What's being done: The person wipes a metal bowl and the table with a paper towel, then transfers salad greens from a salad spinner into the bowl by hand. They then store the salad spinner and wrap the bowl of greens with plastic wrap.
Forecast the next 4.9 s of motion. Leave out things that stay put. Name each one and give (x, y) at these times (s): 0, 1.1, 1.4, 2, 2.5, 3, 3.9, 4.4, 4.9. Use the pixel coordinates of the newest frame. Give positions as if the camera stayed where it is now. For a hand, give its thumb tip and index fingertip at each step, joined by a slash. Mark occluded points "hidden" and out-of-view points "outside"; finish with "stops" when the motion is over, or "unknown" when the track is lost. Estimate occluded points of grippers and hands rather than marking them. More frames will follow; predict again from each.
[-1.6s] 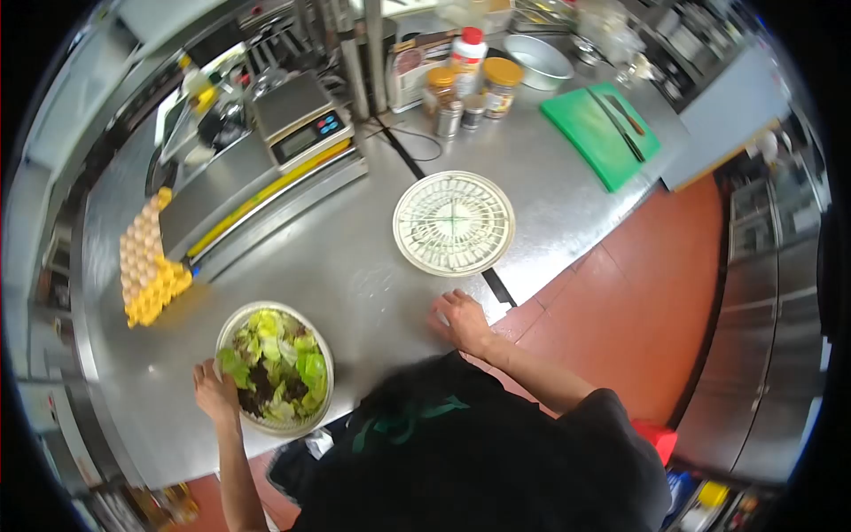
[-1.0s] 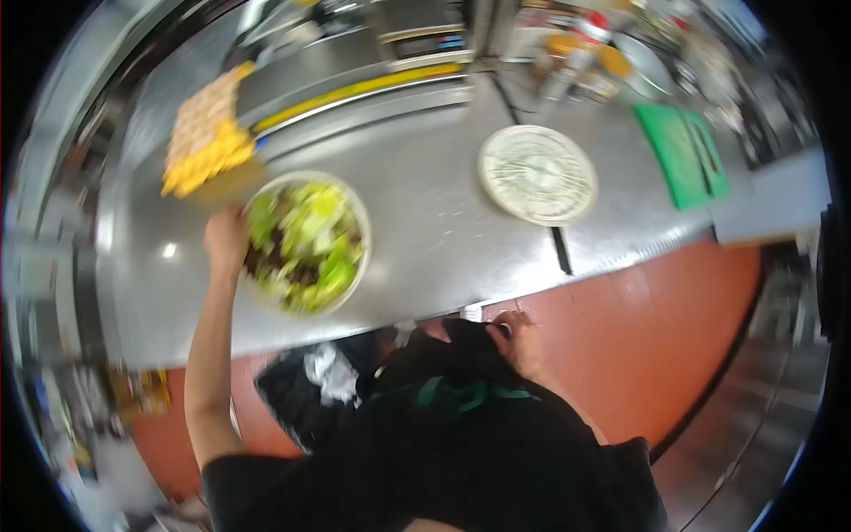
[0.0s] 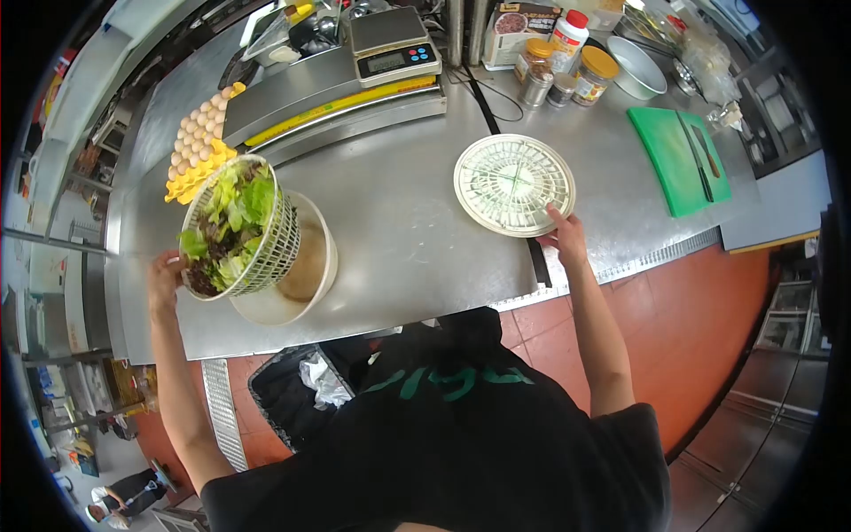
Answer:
white slotted salad spinner basket: (241, 230) (417, 161) stops
round white salad spinner lid: (515, 185) (546, 166) stops
green and purple salad leaves: (229, 227) (418, 162) stops
left hand: (182, 255)/(185, 250) (386, 218)/(358, 231) (464, 434)/(453, 432) outside outside outside outside outside outside
right hand: (551, 205)/(549, 207) (577, 213)/(558, 235) (488, 424)/(492, 419) outside outside outside outside outside outside

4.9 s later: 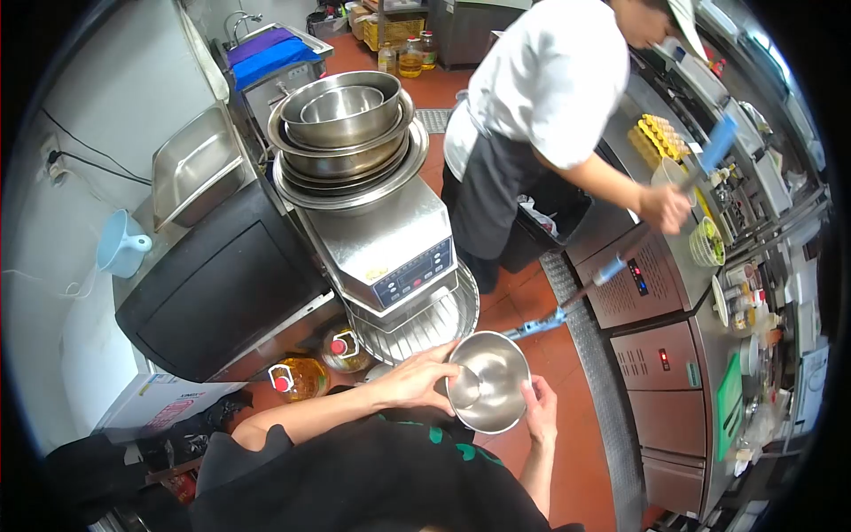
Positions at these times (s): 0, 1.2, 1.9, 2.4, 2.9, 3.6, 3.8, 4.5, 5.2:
small stainless steel bowl: (487, 382) (526, 257) (602, 313) (667, 246) (662, 236) (671, 244) (673, 240) (675, 245) (682, 251)
white paper towel: hidden hidden hidden hidden (792, 283) (779, 297) (782, 301) (782, 286) (786, 295)
left hand: (451, 413)/(450, 382) (479, 250)/(515, 282) (602, 305)/(587, 308) (663, 265)/(660, 250) (668, 247)/(665, 246) (682, 251)/(681, 253) (685, 248)/(683, 249) (687, 257)/(686, 255) (694, 265)/(693, 260)
right hand: (524, 382)/(521, 377) (507, 422)/(509, 412) (607, 425)/(606, 421) (698, 348)/(697, 348) (777, 297)/(775, 297) (773, 306)/(773, 307) (780, 307)/(779, 309) (790, 292)/(789, 294) (789, 294)/(790, 298)

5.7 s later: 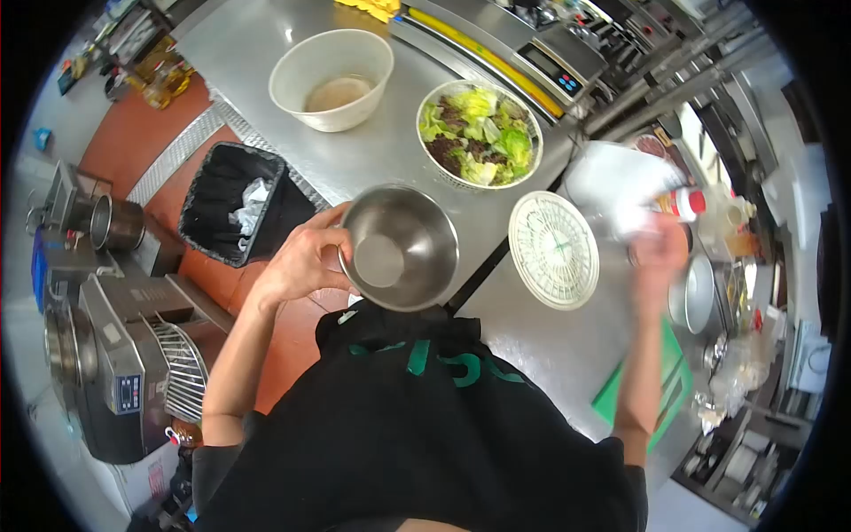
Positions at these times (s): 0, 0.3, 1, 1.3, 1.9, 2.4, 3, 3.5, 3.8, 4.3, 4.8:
small stainless steel bowl: (398, 247) (401, 280) (375, 278) (362, 282) (281, 286) (258, 232) (321, 176) (398, 167) stops
white paper towel: (622, 186) (391, 254) (346, 301) (413, 277) (455, 225) (407, 110) (421, 89) stops
green and purple salad leaves: (477, 136) (477, 136) (477, 136) (477, 136) (477, 136) (477, 136) (477, 136) (477, 136) (480, 121) (481, 114) (429, 107)
left hand: (356, 282)/(342, 252) (344, 300)/(347, 267) (327, 312)/(320, 281) (323, 320)/(314, 293) (259, 329)/(242, 314) (239, 276)/(224, 264) (290, 214)/(279, 197) (343, 165)/(347, 150) (348, 140)/(355, 130) (387, 102)/(390, 99) (380, 79)/(391, 89)
right hand: (636, 235)/(647, 220) (407, 271)/(401, 265) (359, 332)/(347, 322) (400, 292)/(405, 257) (407, 251)/(433, 227) (386, 121)/(415, 109) (387, 132)/(402, 117) (511, 155)/(519, 94) (498, 145)/(513, 108) (520, 125)/(521, 103) (429, 128)/(431, 103)

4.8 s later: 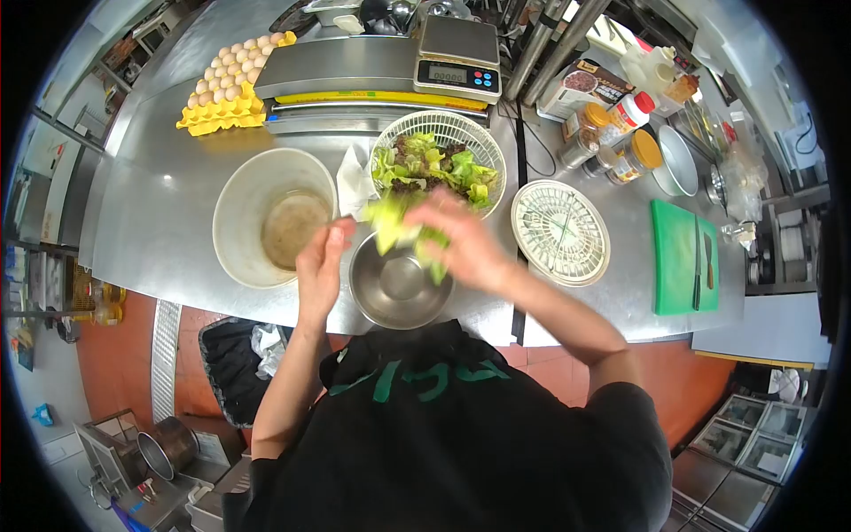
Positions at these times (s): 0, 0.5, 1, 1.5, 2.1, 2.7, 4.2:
green and purple salad leaves: (410, 226) (423, 180) (433, 182) (441, 179) (403, 276) (399, 277) (394, 280)
left hand: (338, 229)/(351, 224) (389, 236)/(379, 210) (412, 209)/(427, 182) (425, 183)/(419, 164) (392, 275)/(391, 258) (370, 297)/(387, 260) (262, 364)/(253, 359)
right hand: (423, 245)/(410, 224) (454, 213)/(446, 155) (460, 208)/(444, 185) (448, 164)/(448, 153) (414, 266)/(410, 250) (407, 276)/(406, 229) (397, 314)/(389, 270)

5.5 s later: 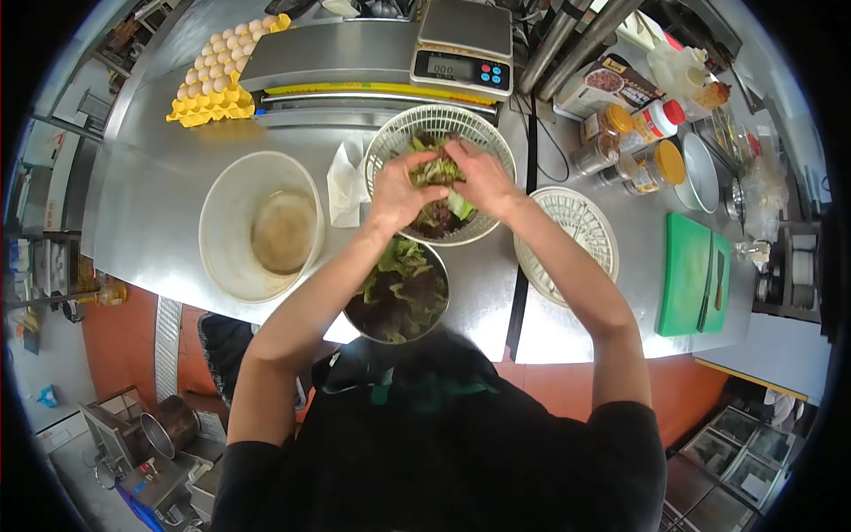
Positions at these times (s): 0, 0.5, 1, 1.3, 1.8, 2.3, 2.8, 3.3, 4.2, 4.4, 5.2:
green and purple salad leaves: (436, 180) (406, 219) (392, 285) (391, 289) (392, 291) (401, 290) stops
left hand: (446, 191)/(435, 157) (410, 246)/(398, 198) (380, 301)/(376, 273) (376, 324)/(371, 286) (400, 340)/(391, 264) (399, 334)/(388, 267) (388, 216)/(361, 184) (393, 215)/(370, 183) (397, 324)/(382, 272) (402, 327)/(391, 274) (394, 214)/(365, 178)
right hand: (457, 182)/(451, 152) (439, 225)/(426, 189) (412, 291)/(397, 268) (411, 297)/(391, 260) (407, 327)/(393, 263) (422, 327)/(416, 272) (405, 191)/(411, 138) (412, 199)/(399, 168) (398, 322)/(378, 289) (403, 328)/(382, 289) (454, 226)/(447, 157)

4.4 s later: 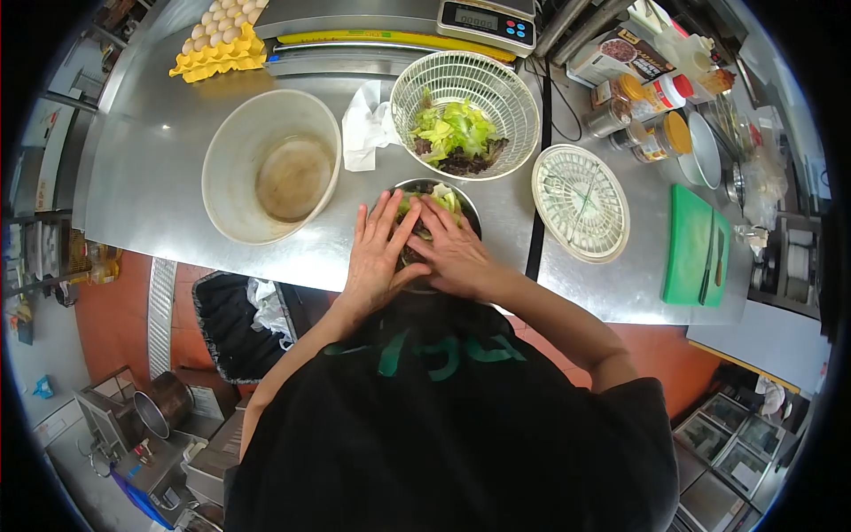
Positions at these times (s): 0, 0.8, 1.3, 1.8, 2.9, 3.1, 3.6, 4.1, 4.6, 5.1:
left hand: (426, 267)/(419, 206) (419, 150)/(389, 115) (427, 151)/(402, 110) (423, 141)/(395, 113) (447, 267)/(439, 198) (436, 262)/(435, 203) (424, 250)/(417, 200) (434, 272)/(439, 204) (444, 274)/(442, 199) (440, 276)/(433, 192)
right hand: (424, 270)/(405, 227) (474, 172)/(467, 106) (445, 165)/(439, 107) (454, 149)/(438, 132) (431, 227)/(427, 191) (449, 223)/(442, 185) (429, 243)/(428, 198) (430, 229)/(425, 195) (456, 253)/(461, 220) (467, 242)/(479, 213)

